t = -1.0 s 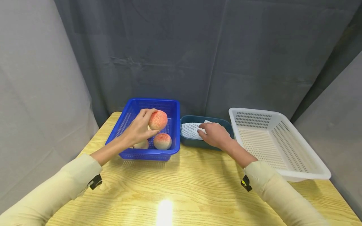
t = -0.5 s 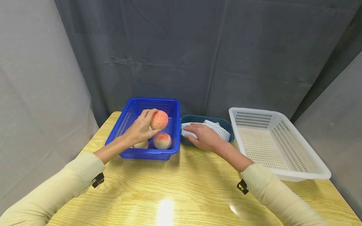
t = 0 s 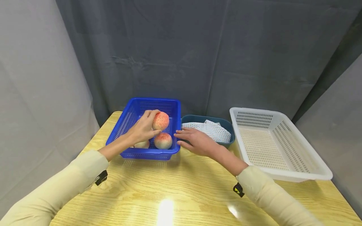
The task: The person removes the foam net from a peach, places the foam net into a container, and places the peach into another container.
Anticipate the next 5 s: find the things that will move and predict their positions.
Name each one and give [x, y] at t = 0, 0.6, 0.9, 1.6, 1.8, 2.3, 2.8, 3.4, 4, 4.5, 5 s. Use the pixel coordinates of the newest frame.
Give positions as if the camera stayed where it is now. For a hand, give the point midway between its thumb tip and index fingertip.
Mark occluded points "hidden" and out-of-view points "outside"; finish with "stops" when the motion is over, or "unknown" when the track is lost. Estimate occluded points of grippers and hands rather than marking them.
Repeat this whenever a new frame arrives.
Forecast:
pink and yellow peach: [161, 121] [163, 122] [163, 121] [163, 121] [164, 120] [164, 124] [165, 128] [164, 128] stops
left hand: [167, 122] [169, 123] [170, 121] [169, 119] [170, 119] [171, 122] [174, 124] [174, 126] [173, 126] [171, 125] [171, 122]
right hand: [182, 139] [178, 142] [177, 143] stops

